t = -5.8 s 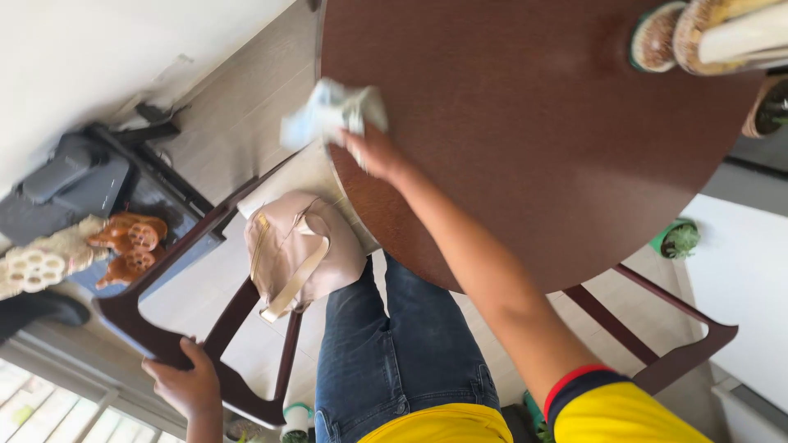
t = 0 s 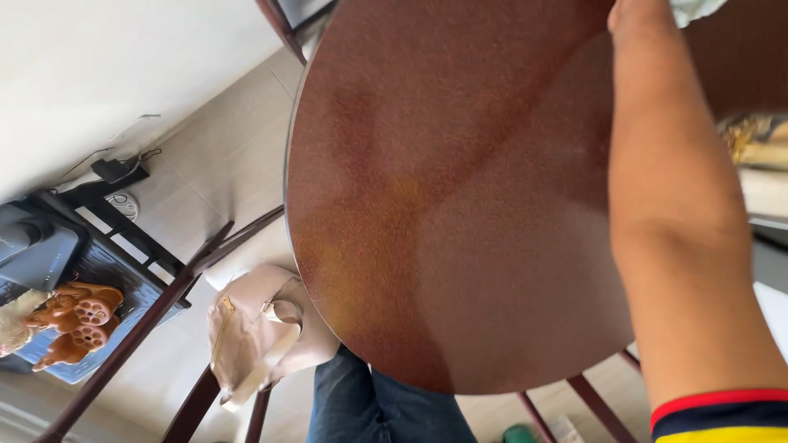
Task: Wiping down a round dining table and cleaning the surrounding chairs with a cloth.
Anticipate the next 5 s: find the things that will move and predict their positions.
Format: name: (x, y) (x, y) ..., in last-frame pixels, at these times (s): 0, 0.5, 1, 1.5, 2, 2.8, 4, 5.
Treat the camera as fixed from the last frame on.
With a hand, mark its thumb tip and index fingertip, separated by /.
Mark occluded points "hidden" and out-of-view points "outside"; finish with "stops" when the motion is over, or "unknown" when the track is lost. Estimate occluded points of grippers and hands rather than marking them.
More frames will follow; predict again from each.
pale blue cleaning cloth: hidden (352, 20) (408, 313) (598, 218) (360, 250) (690, 326) (441, 367) (433, 397)
dark wooden chair with white seat: (591, 396) (591, 396) (591, 396) (591, 396) (591, 396) (591, 396) (591, 396) (584, 379)

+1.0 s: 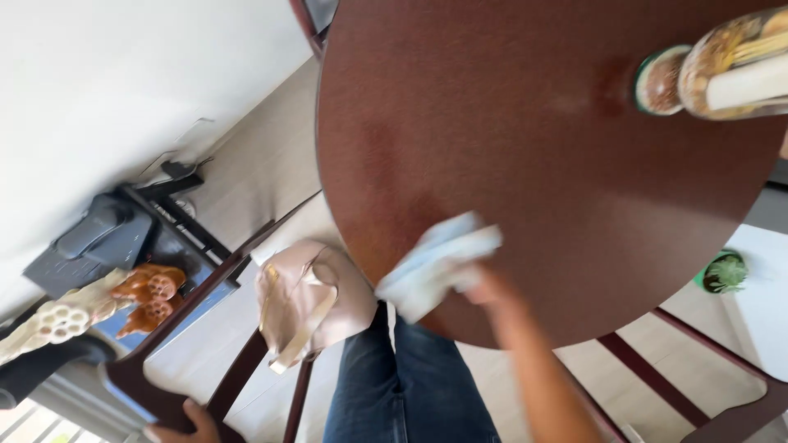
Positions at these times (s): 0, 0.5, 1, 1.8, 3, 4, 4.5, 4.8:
pale blue cleaning cloth: (437, 265) (613, 177) (392, 212) (717, 282) (469, 310) (463, 358) (493, 175) (593, 242)
right hand: (460, 257)/(454, 243) (579, 166)/(610, 157) (385, 239)/(391, 216) (716, 276)/(716, 266) (513, 346)/(515, 336) (673, 414)/(711, 410) (675, 411)/(707, 406) (673, 414)/(704, 408)

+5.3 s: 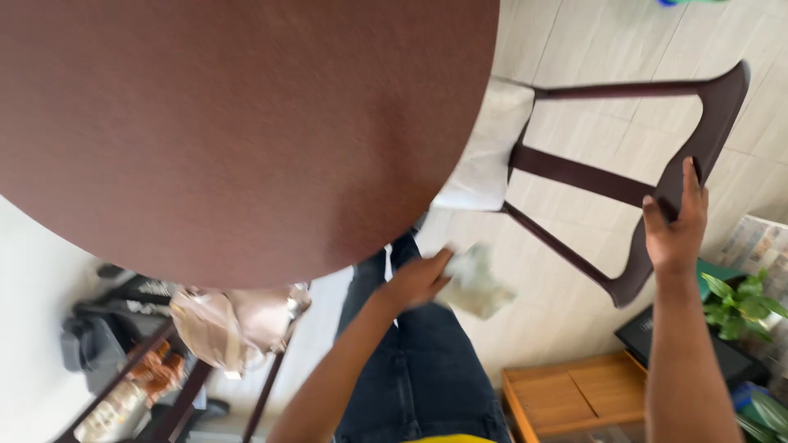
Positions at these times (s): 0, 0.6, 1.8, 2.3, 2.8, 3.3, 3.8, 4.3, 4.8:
pale blue cleaning cloth: (474, 283) (267, 152) (292, 3) (565, 33) (559, 94) (554, 146) (429, 299) (573, 258) (600, 134)
dark wooden chair with white seat: (542, 165) (538, 177) (544, 180) (546, 187) (539, 184) (559, 189) (550, 139) (551, 214) (551, 214)
left hand: (448, 279)/(452, 255) (278, 148)/(254, 134) (309, 8)/outside (536, 7)/outside unknown
right hand: (644, 202)/(686, 169) (639, 204)/(671, 161) (667, 204)/(678, 172) (669, 205)/(678, 180) (673, 200)/(683, 176) (681, 199)/(689, 170) (714, 141)/(733, 108) (727, 168)/(767, 121) (711, 299)/(710, 280)

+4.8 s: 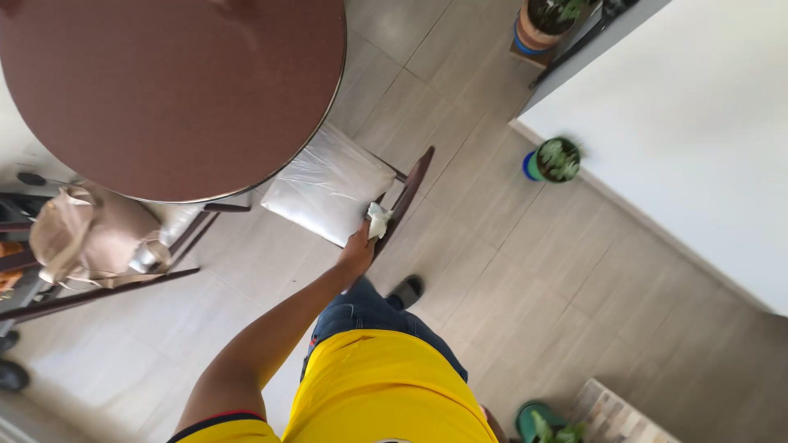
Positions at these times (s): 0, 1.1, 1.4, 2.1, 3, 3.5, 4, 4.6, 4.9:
pale blue cleaning cloth: (378, 220) (428, 273) (388, 278) (251, 253) (296, 161) (211, 136) (260, 111) (341, 218) (253, 162)
left hand: (373, 237)/(371, 222) (431, 281)/(417, 278) (393, 287)/(384, 283) (273, 247)/(254, 248) (309, 207)/(294, 206) (330, 214)/(326, 209) (333, 220)/(331, 215) (351, 257)/(352, 255) (370, 313)/(374, 313)
right hand: (480, 394)/(487, 380) (606, 190)/(597, 188) (530, 144)/(522, 142) (429, 172)/(425, 171) (300, 159)/(298, 180) (215, 145)/(211, 153) (251, 102)/(244, 103) (332, 207)/(318, 209) (249, 155)/(234, 149)

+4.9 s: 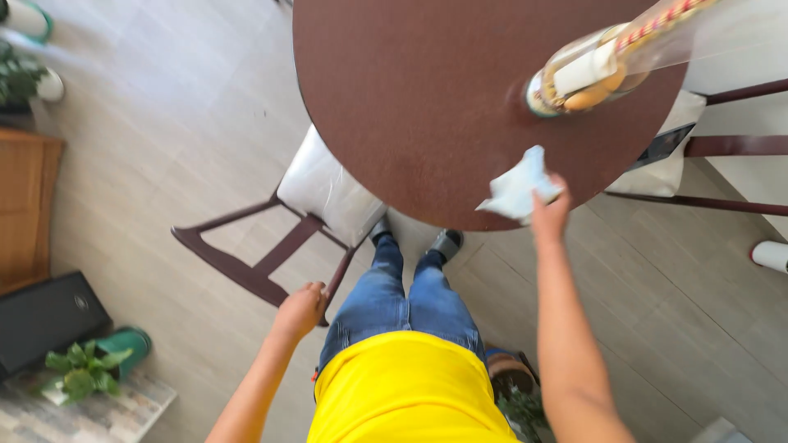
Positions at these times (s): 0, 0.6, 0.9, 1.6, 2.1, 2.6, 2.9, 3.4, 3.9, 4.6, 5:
pale blue cleaning cloth: (520, 188) (415, 171) (381, 220) (477, 103) (541, 35) outside outside outside (446, 148) (492, 192) (584, 172)
glass vase with dried wheat: (582, 76) (582, 76) (582, 76) (582, 76) (585, 59) (543, 24) (499, 9) (496, 13) (481, 5) (481, 5) hidden
left hand: (324, 292)/(320, 288) (315, 268)/(310, 254) (370, 234)/(342, 189) (469, 119)/(468, 110) (550, 46)/(541, 58) outside/(504, 3) outside outside (436, 121)/(439, 124) (452, 166)/(449, 165) (387, 231)/(383, 233)
right hand: (529, 191)/(542, 175) (395, 178)/(406, 161) (383, 223)/(381, 204) (607, 117)/(586, 110) (625, 64)/(604, 62) (595, 9)/(570, 12) outside outside (500, 141)/(491, 142) (514, 197)/(510, 180) (589, 179)/(618, 157)

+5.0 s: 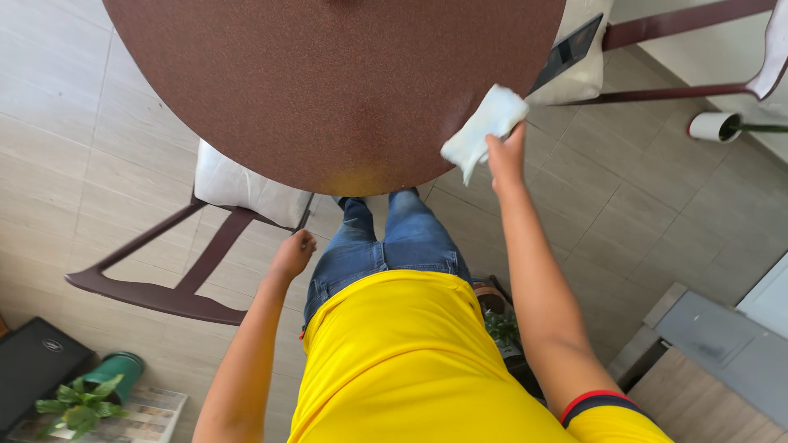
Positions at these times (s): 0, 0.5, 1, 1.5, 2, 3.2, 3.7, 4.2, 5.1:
pale blue cleaning cloth: (484, 130) (486, 37) (497, 57) (430, 144) (460, 108) (318, 169) (534, 20) (500, 23) (428, 107)
left hand: (313, 239)/(311, 241) (337, 280)/(330, 284) (356, 296)/(353, 297) (329, 299)/(329, 298) (315, 293)/(314, 295) (340, 293)/(341, 294) (339, 281)/(341, 283) (351, 266)/(352, 265) (296, 244)/(310, 241)
right hand: (489, 137)/(511, 107) (479, 77)/(481, 36) (486, 81)/(472, 49) (417, 168)/(405, 136) (480, 103)/(475, 93) (337, 157)/(330, 156) (537, 15)/(540, 10) (500, 10)/(504, 11) (439, 103)/(440, 93)

